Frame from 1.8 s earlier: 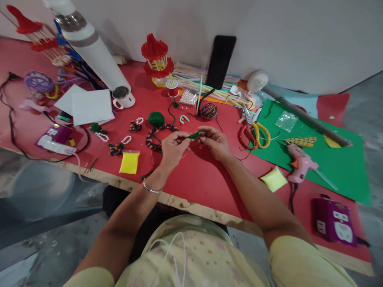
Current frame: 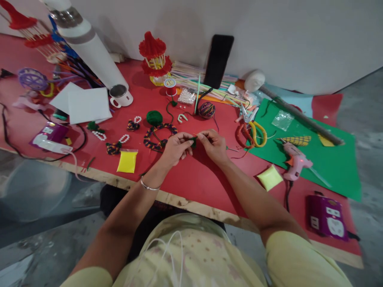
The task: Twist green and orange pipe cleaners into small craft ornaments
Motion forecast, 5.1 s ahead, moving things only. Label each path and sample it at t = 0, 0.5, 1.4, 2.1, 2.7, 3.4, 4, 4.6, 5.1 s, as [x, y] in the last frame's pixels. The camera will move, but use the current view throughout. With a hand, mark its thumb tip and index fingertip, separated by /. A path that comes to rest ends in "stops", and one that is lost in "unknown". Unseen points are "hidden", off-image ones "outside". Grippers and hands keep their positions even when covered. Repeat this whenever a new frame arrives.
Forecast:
left hand: [195, 141]/[193, 138] [197, 141]/[191, 139] [195, 141]/[190, 139] [199, 144]/[191, 142] [194, 140]/[190, 137] [191, 138]/[187, 136] [192, 138]/[187, 136] [193, 137]/[189, 137] [191, 134]/[191, 136]

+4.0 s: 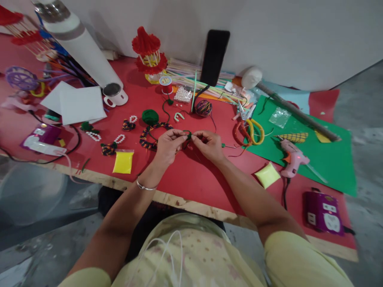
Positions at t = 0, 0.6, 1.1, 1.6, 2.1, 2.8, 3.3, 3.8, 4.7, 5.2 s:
small green yarn ornament: [189, 136] [189, 137] [189, 138] [189, 133] [191, 135] [187, 139] [188, 138] [186, 142] [178, 139] [175, 139]
scissors with red and yellow handles: [247, 126] [247, 126] [247, 126] [247, 126] [247, 126] [247, 126] [247, 126] [247, 126] [245, 126] [230, 135]
left hand: [188, 137]/[183, 135] [189, 136]/[186, 136] [187, 133]/[188, 135] [188, 136]/[186, 135] [189, 137]/[187, 136] [188, 135]/[184, 141] [188, 137]/[187, 142] [187, 144]/[185, 140] [179, 139]/[174, 136] [175, 134]/[178, 134]
right hand: [192, 136]/[192, 139] [191, 137]/[189, 136] [193, 136]/[190, 131] [197, 134]/[193, 128] [193, 136]/[190, 134] [190, 139]/[191, 145] [190, 140]/[189, 134] [194, 143]/[191, 134] [242, 134]/[250, 122] unknown

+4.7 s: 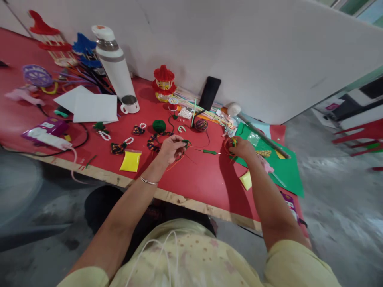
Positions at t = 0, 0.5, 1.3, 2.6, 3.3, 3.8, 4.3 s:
scissors with red and yellow handles: [231, 141] [222, 146] [202, 155] [217, 145] [217, 147] [225, 149] [229, 153]

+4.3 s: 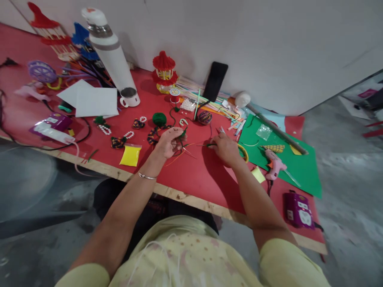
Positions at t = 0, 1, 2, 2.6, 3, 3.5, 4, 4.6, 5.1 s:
green-handled crochet hook: [211, 145] [201, 132] [210, 134] stops
right hand: [211, 144]/[211, 143] [212, 124]/[198, 129] [200, 130]/[197, 129] stops

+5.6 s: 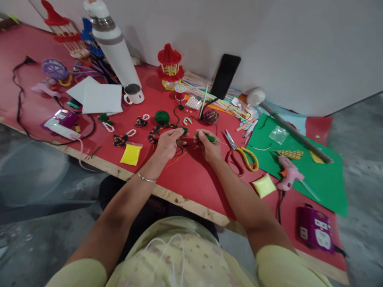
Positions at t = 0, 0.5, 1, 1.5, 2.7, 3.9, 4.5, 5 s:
green-handled crochet hook: [211, 138] [210, 139] [208, 140] [207, 140] stops
right hand: [200, 133]/[198, 131] [199, 133]/[196, 132] [198, 134]/[195, 132] [195, 135]/[193, 132] [191, 138]/[189, 135] [196, 136]/[194, 132] stops

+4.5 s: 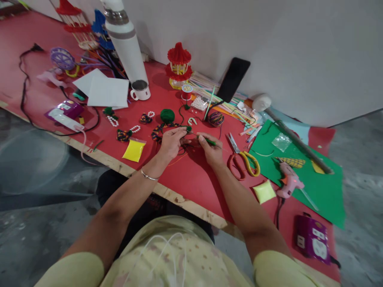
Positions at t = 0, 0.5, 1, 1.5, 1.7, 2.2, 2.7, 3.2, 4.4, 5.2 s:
right hand: [200, 137]/[197, 134] [199, 137]/[197, 133] [199, 138]/[197, 134] [200, 138]/[197, 134] [203, 136]/[200, 133] [203, 136]/[200, 133] [203, 136]/[201, 133] [214, 133]/[206, 132] [204, 136]/[200, 135] [203, 136]/[200, 134]

